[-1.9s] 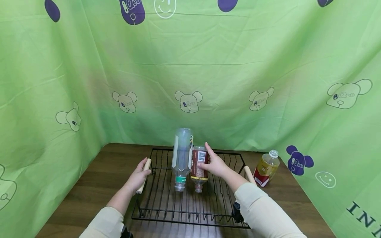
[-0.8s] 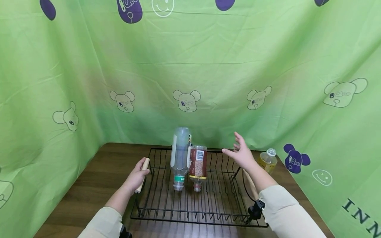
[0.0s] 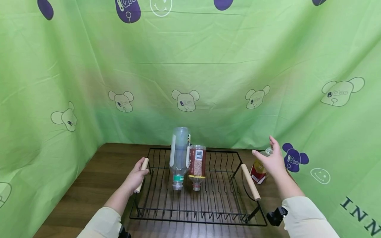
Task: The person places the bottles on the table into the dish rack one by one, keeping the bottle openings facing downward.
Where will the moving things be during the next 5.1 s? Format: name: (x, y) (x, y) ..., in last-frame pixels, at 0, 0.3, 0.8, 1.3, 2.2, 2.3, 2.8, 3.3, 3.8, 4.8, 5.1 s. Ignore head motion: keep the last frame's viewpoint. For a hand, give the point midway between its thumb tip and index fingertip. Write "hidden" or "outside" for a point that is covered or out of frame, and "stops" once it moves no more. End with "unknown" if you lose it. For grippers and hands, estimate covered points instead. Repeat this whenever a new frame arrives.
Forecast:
yellow and red labeled bottle: (261, 167) (261, 167) (261, 167) (263, 166) (263, 166) (262, 165) (262, 160) (260, 153) (254, 146) (223, 151) (218, 155)
right hand: (272, 142) (279, 147) (281, 155) (280, 160) (278, 161) (278, 160) (277, 154) (276, 146) (270, 137) (235, 141) (228, 145)

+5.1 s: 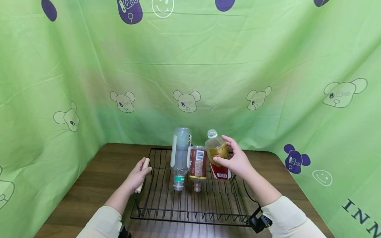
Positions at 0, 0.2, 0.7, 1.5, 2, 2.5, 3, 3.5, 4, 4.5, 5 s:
yellow and red labeled bottle: (218, 155) (215, 158) (208, 164) (200, 173) (198, 173) (197, 172) (193, 161) (188, 151) (191, 151) (198, 153) (202, 154)
left hand: (158, 162) (160, 158) (179, 152) (200, 157) (200, 161) (200, 164) (192, 155) (184, 148) (187, 152) (195, 162) (199, 165)
right hand: (229, 145) (225, 148) (215, 156) (204, 168) (203, 168) (203, 169) (214, 157) (220, 154) (221, 150) (223, 145) (223, 143)

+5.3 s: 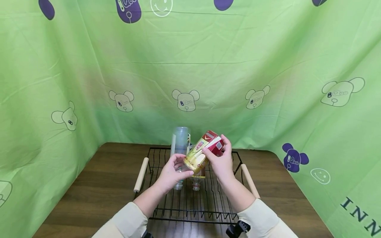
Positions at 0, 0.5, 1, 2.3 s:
yellow and red labeled bottle: (202, 152) (211, 150) (221, 151) (218, 162)
left hand: (199, 164) (183, 156) (157, 157) (156, 162)
right hand: (223, 141) (232, 138) (239, 138) (231, 146)

